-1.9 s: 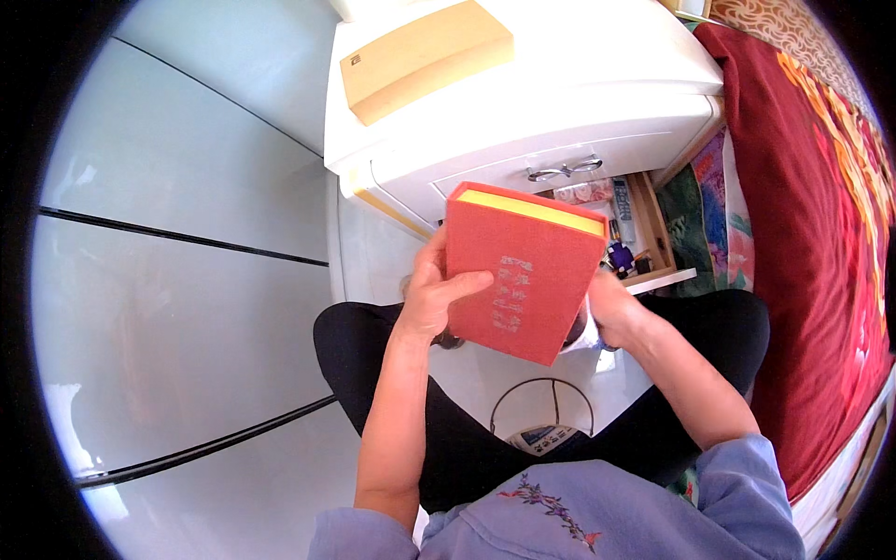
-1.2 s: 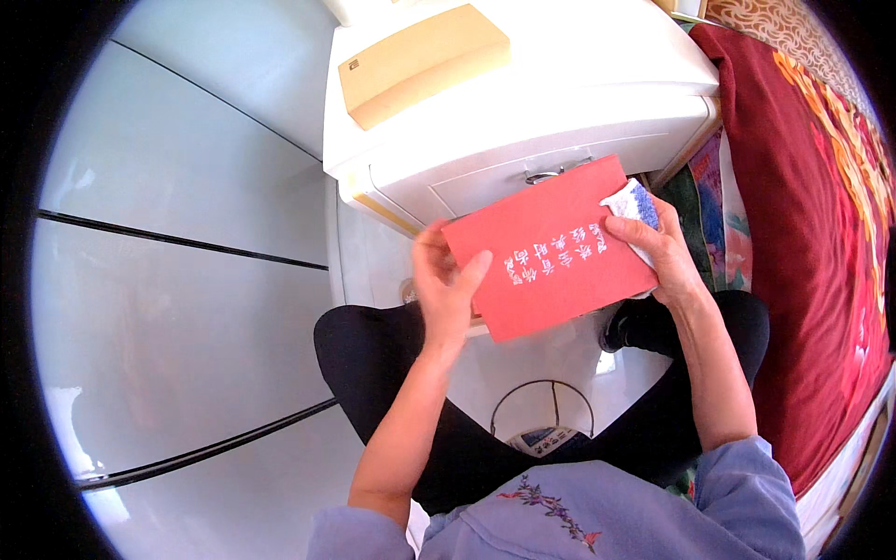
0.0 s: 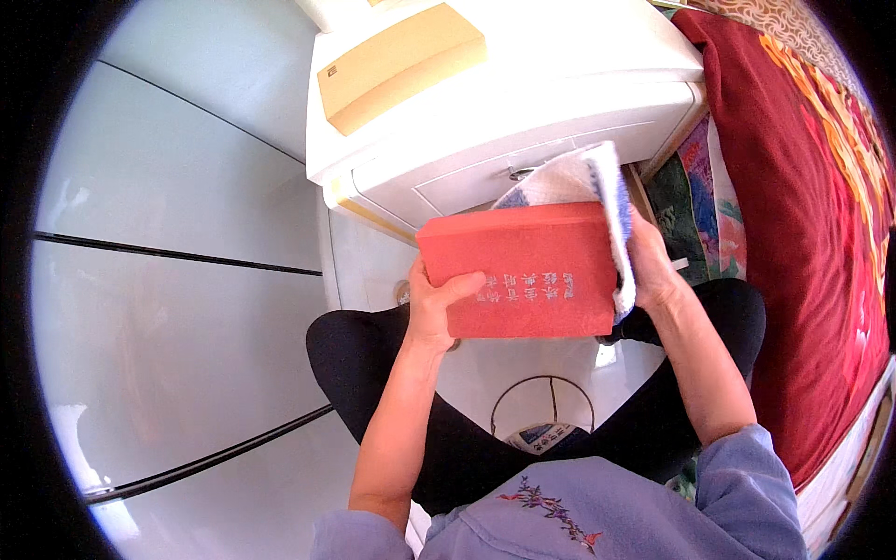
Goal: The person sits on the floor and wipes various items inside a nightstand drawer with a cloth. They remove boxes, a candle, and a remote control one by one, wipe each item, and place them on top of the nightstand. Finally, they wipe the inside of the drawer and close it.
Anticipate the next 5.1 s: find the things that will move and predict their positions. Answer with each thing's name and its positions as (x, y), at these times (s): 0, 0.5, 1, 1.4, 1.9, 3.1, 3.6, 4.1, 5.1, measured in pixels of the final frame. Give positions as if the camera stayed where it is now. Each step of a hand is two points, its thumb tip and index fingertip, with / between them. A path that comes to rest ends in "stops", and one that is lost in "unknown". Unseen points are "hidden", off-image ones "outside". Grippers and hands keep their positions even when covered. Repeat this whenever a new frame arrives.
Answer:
red book-shaped box: (521, 272) (479, 236) (524, 252) (506, 181) (583, 54) (559, 29) stops
blue and white striped cloth: (595, 196) (569, 257) (563, 341) (648, 219) (654, 123) (706, 197) (700, 191) (638, 167) (561, 160)
rose-patterned box: (560, 195) (560, 195) (560, 195) (560, 195) (560, 195) (566, 196) (568, 204) (563, 234) (503, 214)
left hand: (480, 277)/(469, 236) (431, 253)/(432, 229) (457, 257)/(458, 227) (463, 213)/(452, 185) (577, 56)/(562, 60) (553, 221)/(530, 186) (560, 224)/(544, 194) (569, 268)/(517, 222) (531, 257)/(463, 177)
right hand: (614, 189)/(578, 204) (586, 224)/(543, 223) (565, 241)/(532, 243) (633, 186)/(617, 172) (689, 109)/(685, 82) (757, 166)/(736, 145) (734, 151)/(719, 141) (680, 164)/(673, 157) (567, 204)/(572, 166)

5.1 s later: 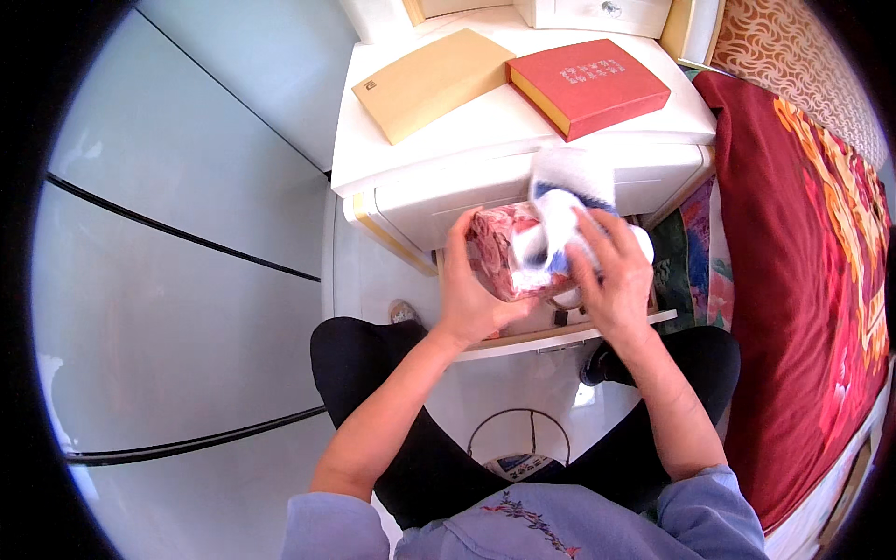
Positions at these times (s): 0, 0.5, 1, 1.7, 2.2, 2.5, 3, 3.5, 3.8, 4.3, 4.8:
blue and white striped cloth: (571, 210) (573, 245) (567, 245) (640, 246) (574, 342) (568, 336) (678, 192) (637, 235) (591, 259) (561, 270) (556, 262)
rose-patterned box: (510, 252) (541, 278) (497, 260) (541, 287) (552, 241) (553, 233) (574, 67) (583, 90) (573, 77) stops
small orange and yellow box: (483, 323) (483, 323) (483, 323) (483, 323) (483, 323) (483, 323) (483, 323) (483, 323) (483, 323) (478, 322) (515, 304)
left hand: (531, 295)/(478, 213) (538, 318)/(515, 222) (533, 294)/(495, 225) (505, 322)/(508, 235) (554, 322)/(461, 217) (556, 309)/(472, 204) (575, 134)/(470, 36) (583, 103)/(530, 50) (523, 295)/(517, 281) (469, 331)/(468, 306) (518, 305)/(518, 274)
right hand: (571, 251)/(580, 216) (579, 247)/(570, 218) (571, 262)/(564, 222) (622, 245)/(573, 242) (595, 261)/(552, 254) (586, 246)/(550, 244) (726, 193)/(706, 164) (668, 200)/(638, 185) (609, 246)/(587, 233) (571, 259)/(554, 259) (558, 302)/(545, 269)

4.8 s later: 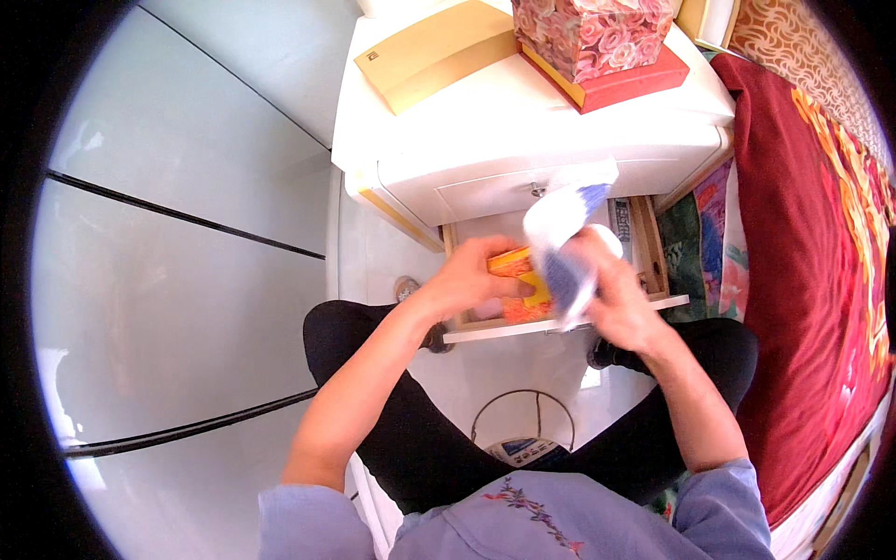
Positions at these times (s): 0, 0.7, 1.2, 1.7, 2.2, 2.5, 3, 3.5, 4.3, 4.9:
blue and white striped cloth: (567, 241) (527, 237) (531, 217) (545, 234) (558, 232) (527, 256) (530, 242) (529, 235) (567, 260) (575, 247)
small orange and yellow box: (522, 284) hidden hidden hidden (529, 230) (519, 225) (502, 218) (487, 211) (526, 259) (531, 221)
left hand: (526, 285)/(526, 252) (527, 230)/(552, 221) (512, 218)/(534, 208) (560, 275)/(547, 227) (550, 258)/(539, 220) (551, 276)/(551, 240) (543, 259)/(531, 229) (494, 207)/(505, 192) (562, 277)/(552, 238) (565, 255)/(548, 211)
right hand: (568, 282)/(554, 248) (564, 252)/(553, 209) (566, 261)/(551, 208) (576, 257)/(568, 228) (585, 244)/(583, 221) (561, 274)/(561, 248) (572, 269)/(565, 235) (561, 267)/(557, 219) (578, 251)/(570, 238) (591, 231)/(591, 228)

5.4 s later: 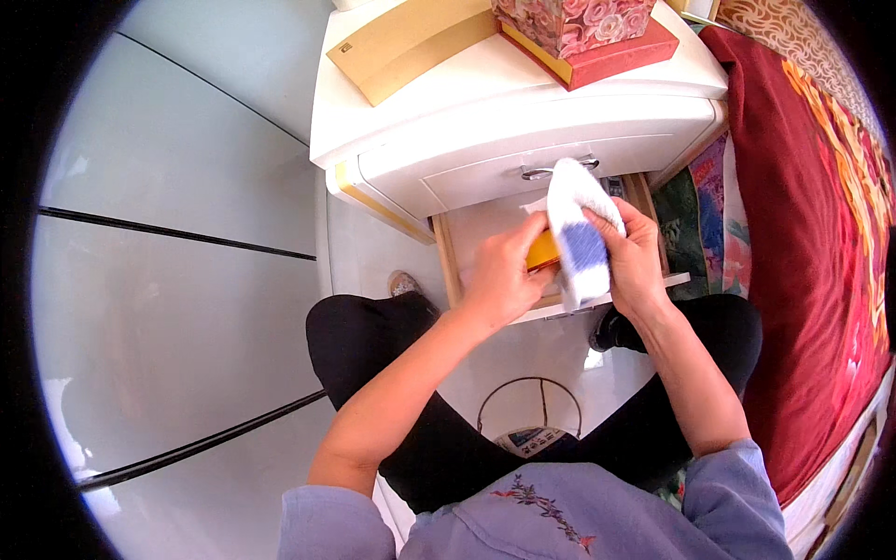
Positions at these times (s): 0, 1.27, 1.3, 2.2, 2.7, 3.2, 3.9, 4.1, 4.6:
blue and white striped cloth: (581, 232) (561, 224) (560, 224) (559, 237) (546, 236) (580, 248) (583, 243) (588, 265) (564, 324)
small orange and yellow box: (543, 249) (522, 232) (521, 232) (524, 232) (566, 199) (533, 222) (547, 235) (547, 232) (557, 243)
left hand: (556, 264)/(553, 224) (532, 238)/(527, 209) (530, 237)/(526, 208) (535, 240)/(533, 204) (548, 240)/(536, 217) (544, 229)/(523, 193) (558, 238)/(540, 184) (539, 206)/(536, 182) (563, 224)/(540, 214)
right hand: (586, 216)/(578, 206) (580, 227)/(579, 210) (578, 229)/(579, 214) (578, 229)/(579, 213) (564, 249)/(557, 214) (585, 205)/(572, 212) (596, 194)/(576, 195) (593, 203)/(557, 204) (573, 226)/(546, 221)

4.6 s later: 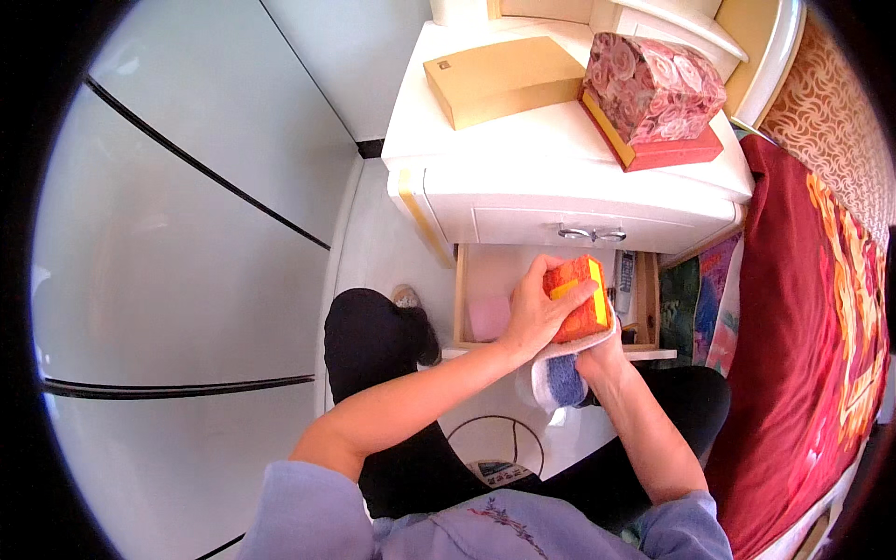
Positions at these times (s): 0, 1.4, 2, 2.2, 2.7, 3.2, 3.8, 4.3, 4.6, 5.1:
blue and white striped cloth: (563, 371) (622, 292) (586, 288) (588, 286) (648, 282) (626, 263) (604, 272) (656, 289) (590, 291) (596, 267)
small orange and yellow box: (577, 298) (553, 119) stops
pale pink square case: (489, 316) (489, 316) (497, 321) (502, 320) (544, 307) (566, 353) (586, 365) (577, 298) (572, 272) (579, 281)
left hand: (588, 283)/(569, 270) (535, 253)/(522, 242) (487, 333)/(489, 298) (490, 326)/(495, 299) (541, 316)/(544, 283) (547, 361)/(577, 326) (571, 380)/(597, 330) (567, 287)/(566, 268) (575, 267)/(566, 248) (557, 262)/(562, 248)
right hand: (592, 287)/(569, 277) (646, 269)/(623, 265) (603, 273)/(590, 279) (605, 274)/(595, 277) (677, 263)/(654, 266) (666, 255)/(635, 244) (598, 288)/(591, 273) (622, 280)/(620, 251) (604, 274)/(606, 254) (582, 302)/(580, 290)

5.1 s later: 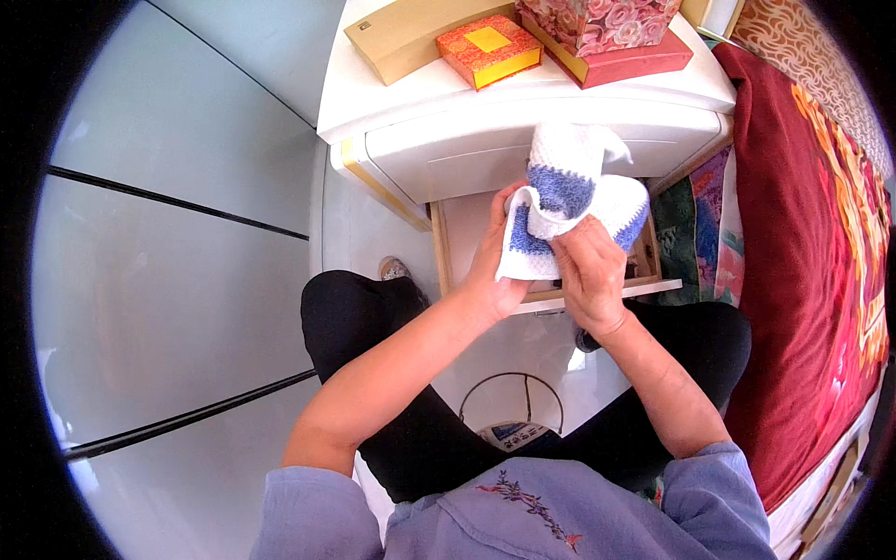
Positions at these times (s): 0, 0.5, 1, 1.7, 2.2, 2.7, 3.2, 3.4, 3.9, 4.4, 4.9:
blue and white striped cloth: (567, 199) (595, 197) (581, 186) (586, 222) (629, 178) (630, 209) (624, 191) (616, 215) (645, 177) (601, 217) (610, 259)
pale pink square case: (545, 217) (556, 226) (548, 231) (540, 186) (561, 206) (577, 233) (573, 234) (570, 232) (559, 210) (558, 237) (566, 230)
left hand: (524, 202)/(529, 186) (560, 219)/(549, 184) (539, 206)/(530, 186) (565, 228)/(512, 164) (570, 247)/(540, 193) (582, 250)/(562, 223) (580, 264)/(555, 211) (568, 275)/(549, 222) (553, 241)/(533, 198) (569, 256)/(564, 215) (542, 210)/(544, 190)
right hand: (559, 241)/(553, 227) (616, 191)/(628, 174) (576, 200)/(587, 188) (582, 208)/(555, 204) (627, 197)/(609, 186) (635, 182)/(615, 201) (620, 195)/(602, 184) (611, 185)/(598, 200) (673, 176)/(664, 174) (595, 190)/(583, 205) (612, 195)/(584, 189)

